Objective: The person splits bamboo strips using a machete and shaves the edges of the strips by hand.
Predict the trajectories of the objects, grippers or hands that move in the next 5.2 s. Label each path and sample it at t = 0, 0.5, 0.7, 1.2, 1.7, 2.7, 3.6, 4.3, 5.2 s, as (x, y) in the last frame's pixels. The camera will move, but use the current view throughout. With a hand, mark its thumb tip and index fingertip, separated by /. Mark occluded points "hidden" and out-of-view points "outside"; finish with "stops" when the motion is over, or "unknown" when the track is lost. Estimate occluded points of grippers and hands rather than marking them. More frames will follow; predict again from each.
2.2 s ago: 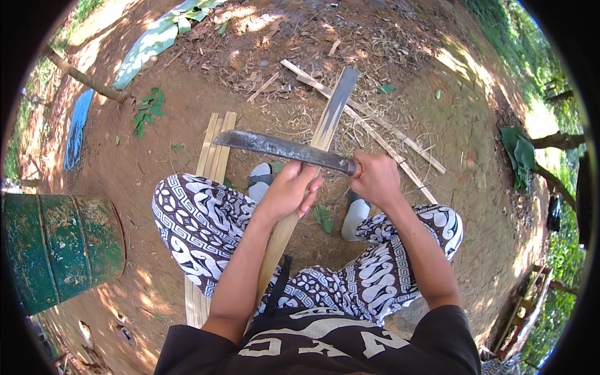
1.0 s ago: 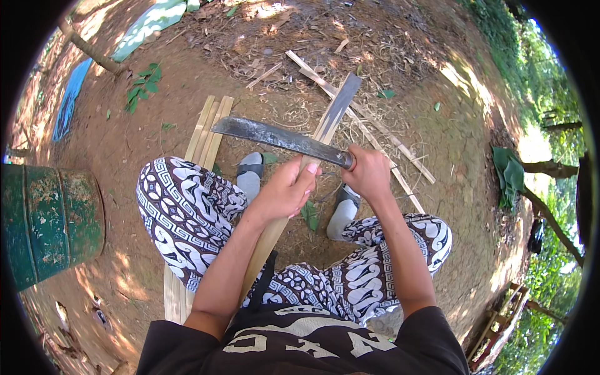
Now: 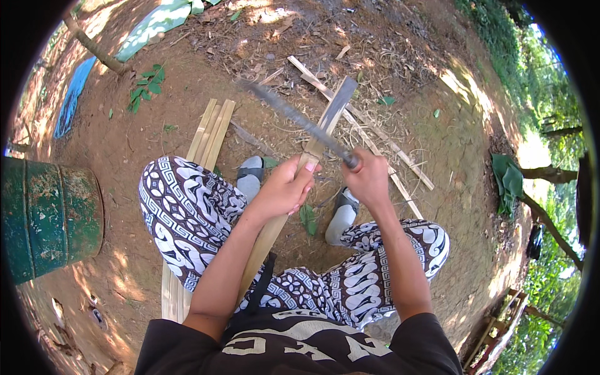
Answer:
machete: (302, 122) (293, 141) (386, 113) (285, 146) (398, 113) (389, 121) (281, 154) (293, 136) (300, 139)
long bamboo strip: (279, 219) (276, 230) (278, 229) (275, 225) (275, 236) (275, 239) (274, 228) stops
left hand: (314, 162)/(319, 173) (314, 175)/(311, 180) (316, 178)/(317, 181) (311, 165)/(315, 174) (314, 181)/(311, 185) (314, 181)/(316, 186) (309, 170)/(306, 176) (308, 175)/(302, 178) (309, 177)/(302, 179)
right hand: (350, 161)/(354, 164) (347, 160)/(352, 158) (393, 138)/(394, 141) (346, 169)/(352, 169) (400, 141)/(404, 144) (386, 143)/(390, 147) (339, 167)/(345, 164) (351, 160)/(355, 158) (357, 152)/(362, 149)

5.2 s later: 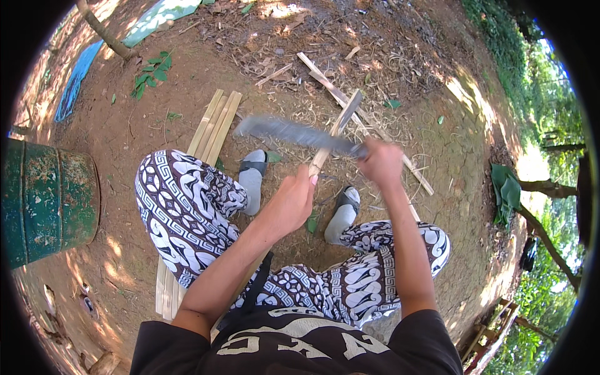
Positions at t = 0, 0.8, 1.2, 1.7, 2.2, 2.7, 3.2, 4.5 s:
machete: (306, 136) (286, 141) (327, 116) (333, 110) (378, 129) (292, 142) (405, 110) (408, 141)
long bamboo strip: (279, 227) (274, 228) (275, 233) (271, 240) (275, 223) (271, 230) (271, 232) (266, 235)
left hand: (314, 176)/(306, 178) (305, 161)/(311, 182) (308, 169)/(306, 187) (306, 175)/(304, 193) (306, 160)/(319, 180) (308, 174)/(310, 188) (310, 175)/(313, 194) (306, 178)/(307, 193)
right hand: (363, 153)/(368, 151) (342, 176)/(347, 174) (367, 151)/(373, 150) (377, 146)/(380, 146) (374, 151)/(379, 159) (349, 173)/(354, 168) (399, 146)/(396, 153) (405, 156)/(404, 160)

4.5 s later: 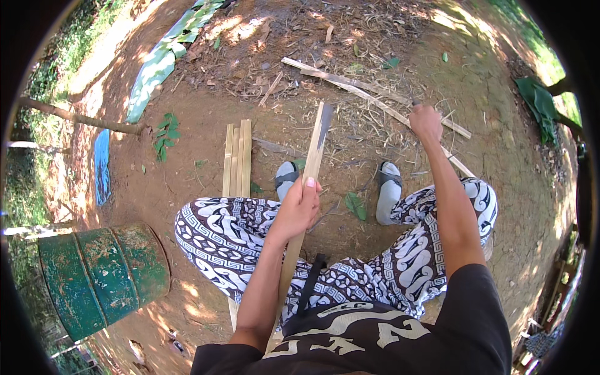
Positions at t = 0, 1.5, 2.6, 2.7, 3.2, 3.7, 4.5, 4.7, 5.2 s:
machete: (412, 96) (398, 63) (292, 154) (351, 80) (300, 131) (306, 147) (298, 142) (312, 143) (335, 84)
left hand: (314, 179)/(323, 191) (312, 171)/(325, 183) (316, 175)/(325, 186) (326, 183)/(336, 196) (308, 164)/(321, 176) (312, 175)/(322, 188) (317, 179)/(327, 185) (318, 184)/(326, 191) (312, 166)/(326, 165)
right hand: (416, 112)/(418, 116) (408, 103)/(407, 109) (352, 153)/(355, 147) (383, 117)/(387, 117) (363, 150)/(366, 150) (360, 148)/(365, 141) (364, 146)/(366, 142) (365, 142)/(367, 137) (384, 122)/(387, 124)

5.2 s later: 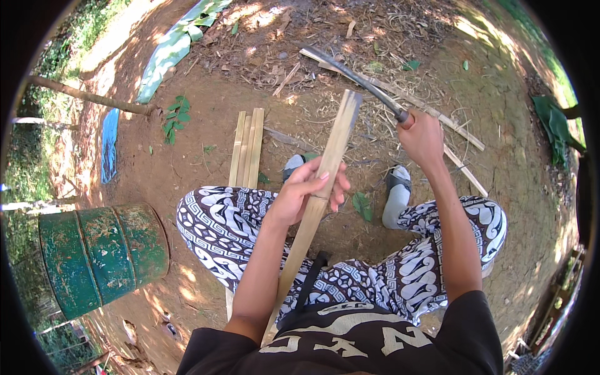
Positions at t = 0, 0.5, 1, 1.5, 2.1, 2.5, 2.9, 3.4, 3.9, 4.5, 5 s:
machete: (358, 80) (365, 77) (308, 149) (419, 77) (282, 173) (279, 189) (283, 177) (356, 89) (299, 154) (320, 120) (309, 157)
left hand: (328, 162)/(343, 162) (322, 165)/(339, 185) (331, 168)/(343, 185) (327, 168)/(338, 184) (304, 153)/(326, 171) (304, 153)/(323, 173) (297, 156)/(316, 166) (310, 155)/(324, 175) (324, 166)/(330, 181) (308, 153)/(326, 167) (329, 164)/(339, 177)
right hand: (406, 124)/(407, 127) (404, 125)/(406, 130) (375, 161)/(379, 155) (428, 113)/(429, 117) (351, 184)/(356, 177) (348, 193)/(353, 185) (349, 177)/(356, 171) (386, 139)/(385, 143) (365, 156)/(371, 154) (376, 156)/(379, 156) (369, 160)/(374, 154)

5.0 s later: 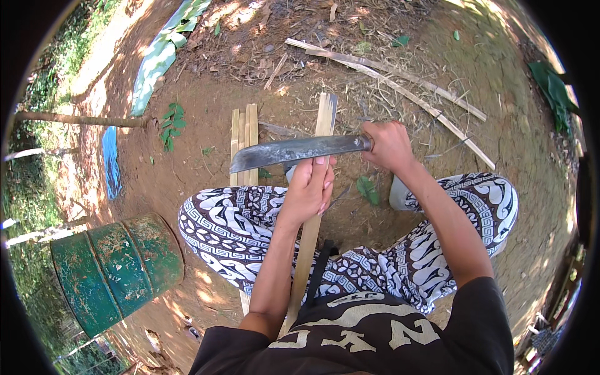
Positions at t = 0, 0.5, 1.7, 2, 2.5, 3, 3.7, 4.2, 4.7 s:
machete: (304, 148) (376, 74) (308, 133) (310, 145) (375, 42) (281, 146) (348, 64) (316, 111) (293, 104)
long bamboo strip: (309, 232) (300, 229) (299, 229) (302, 230) (294, 227) (306, 229) (301, 227) (308, 239) (308, 232)
left hand: (322, 154)/(336, 165) (304, 152)/(322, 163) (302, 153)/(319, 165) (309, 155)/(324, 168) (293, 148)/(313, 160) (315, 155)/(333, 169) (306, 151)/(324, 163) (328, 168)/(337, 179) (319, 159)/(335, 170)
right hand: (366, 144)/(371, 136) (392, 107)/(391, 109) (380, 141)/(382, 139) (377, 146)/(381, 138) (403, 103)/(405, 108) (359, 145)/(364, 138) (385, 113)/(385, 114) (380, 118)/(382, 114) (368, 122)/(374, 123)

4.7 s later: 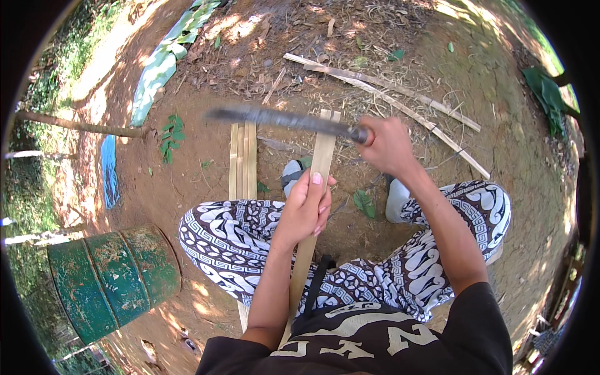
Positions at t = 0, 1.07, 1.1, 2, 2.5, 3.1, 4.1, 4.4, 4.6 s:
machete: (292, 120) (312, 93) (315, 96) (294, 99) (260, 113) (239, 115) (275, 46) (260, 70) (260, 107)
long bamboo strip: (307, 244) (273, 253) (262, 251) (242, 251) (236, 289) (241, 277) (72, 192) (136, 254) (169, 261)
left hand: (317, 173)/(332, 184) (275, 180)/(293, 191) (261, 180)/(281, 191) (236, 137)/(232, 140) (244, 256)/(232, 253) (245, 261)/(239, 260) (61, 152)/(87, 164) (107, 245)/(140, 258) (148, 240)/(181, 247)
right hand: (364, 137)/(370, 138) (385, 118)/(390, 119) (386, 119)/(391, 119) (356, 113)/(371, 113) (321, 125)/(342, 120) (303, 118)/(326, 112) (331, 95)/(353, 101) (323, 124)/(346, 130) (315, 162)/(329, 168)

